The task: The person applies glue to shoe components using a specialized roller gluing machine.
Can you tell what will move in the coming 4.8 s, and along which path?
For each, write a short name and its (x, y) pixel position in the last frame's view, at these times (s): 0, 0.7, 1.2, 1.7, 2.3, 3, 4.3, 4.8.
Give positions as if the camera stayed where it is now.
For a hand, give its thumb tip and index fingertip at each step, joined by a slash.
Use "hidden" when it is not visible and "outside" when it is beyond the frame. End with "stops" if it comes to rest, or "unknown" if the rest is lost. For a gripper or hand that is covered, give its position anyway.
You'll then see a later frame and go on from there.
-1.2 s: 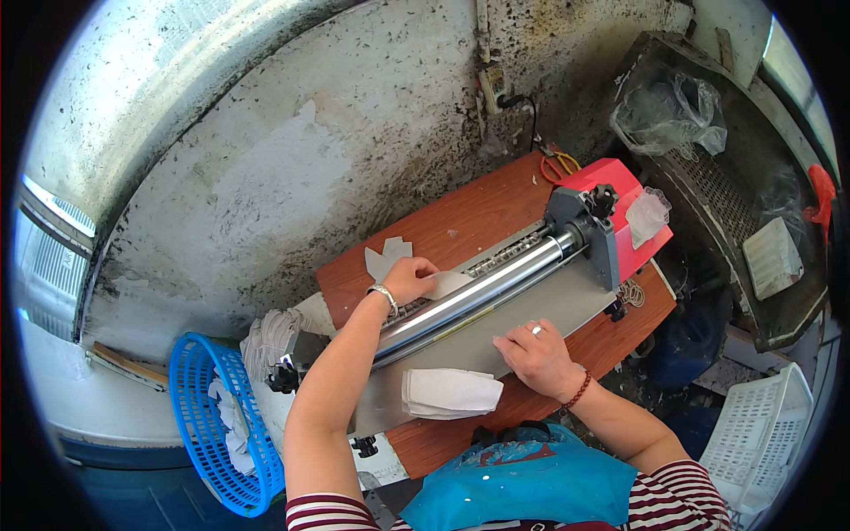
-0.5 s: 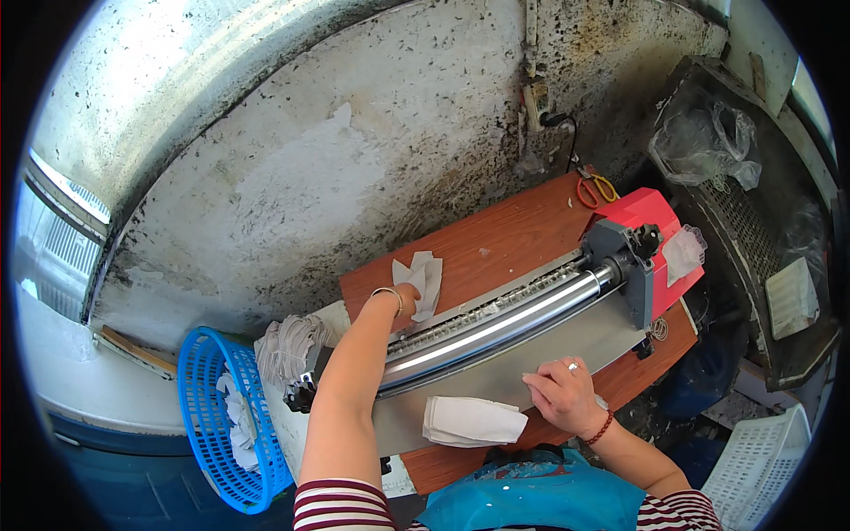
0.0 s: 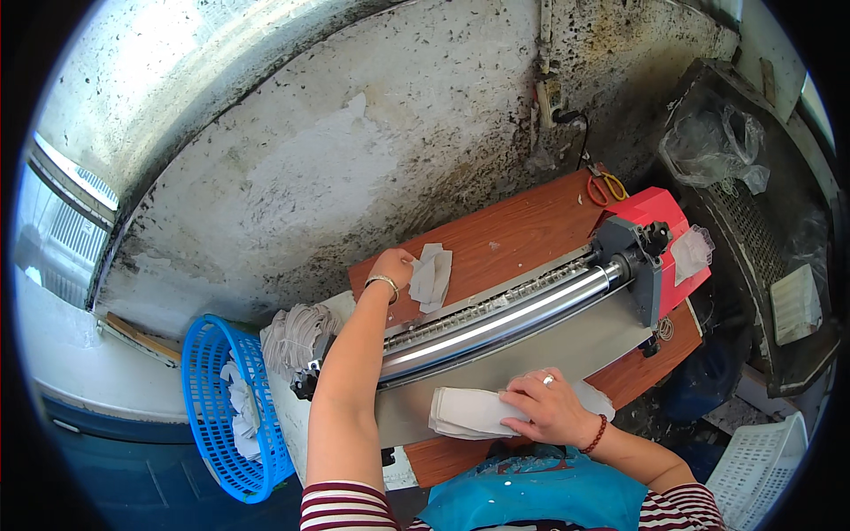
stack of white shoe pieces: (477, 413) (477, 413) (477, 413) (477, 413) (477, 413) (477, 413) (484, 401) (498, 412)
single white shoe piece: hidden hidden (484, 408) (496, 401) (538, 375) (478, 418) hidden hidden
left hand: (408, 267)/(412, 262) (429, 262)/(430, 256) (439, 286)/(445, 273) (429, 327)/(437, 313) (428, 391)/(436, 382) (448, 449)/(442, 439) (480, 416)/(493, 404) (508, 438)/(509, 418)
right hand: (512, 418)/(510, 397) (517, 419)/(515, 394) (517, 413)/(516, 402) (531, 399)/(526, 392) (569, 376)/(564, 371) (520, 411)/(511, 402) (529, 423)/(517, 401) (519, 443)/(520, 428)

